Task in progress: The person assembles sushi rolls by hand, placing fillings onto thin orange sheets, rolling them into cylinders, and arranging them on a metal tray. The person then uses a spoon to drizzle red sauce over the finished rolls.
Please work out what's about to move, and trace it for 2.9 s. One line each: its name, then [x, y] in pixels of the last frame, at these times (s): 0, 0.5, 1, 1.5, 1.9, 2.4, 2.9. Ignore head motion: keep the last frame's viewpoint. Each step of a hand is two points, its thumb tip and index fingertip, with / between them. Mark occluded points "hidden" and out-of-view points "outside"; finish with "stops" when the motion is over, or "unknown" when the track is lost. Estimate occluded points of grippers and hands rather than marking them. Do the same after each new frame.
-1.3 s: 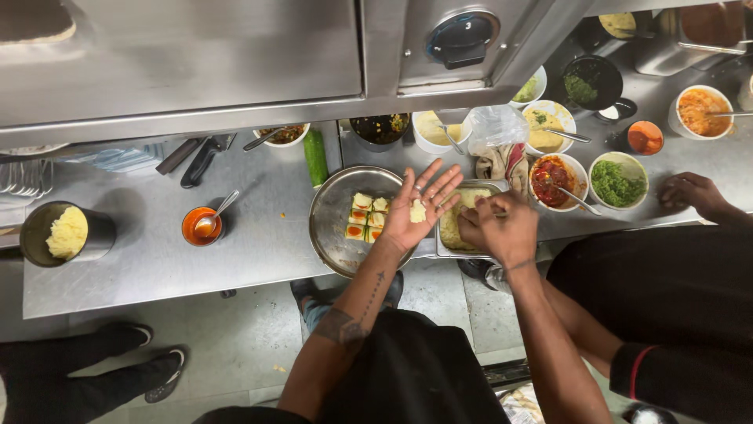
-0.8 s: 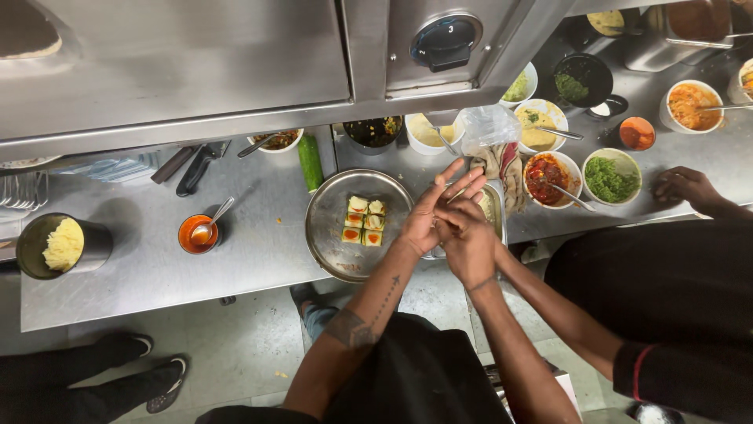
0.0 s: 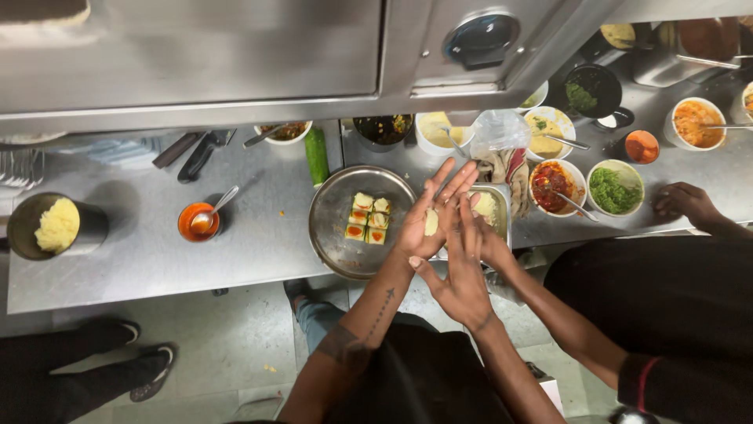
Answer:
small pressed patty of grated cheese: [431, 221] [407, 230] [367, 251] [386, 249] [369, 242] [367, 242] [367, 235]
left hand: [430, 182]/[456, 157] [388, 192]/[424, 173] [336, 222]/[365, 209] [287, 250]/[316, 241] [259, 263]/[293, 261] [278, 256]/[311, 259] [373, 263]/[381, 271]
right hand: [409, 260]/[447, 201] [387, 271]/[411, 216] [371, 271]/[368, 260] [383, 254]/[386, 243] [367, 244]/[372, 236] [366, 249]/[374, 239] [430, 246]/[429, 235]

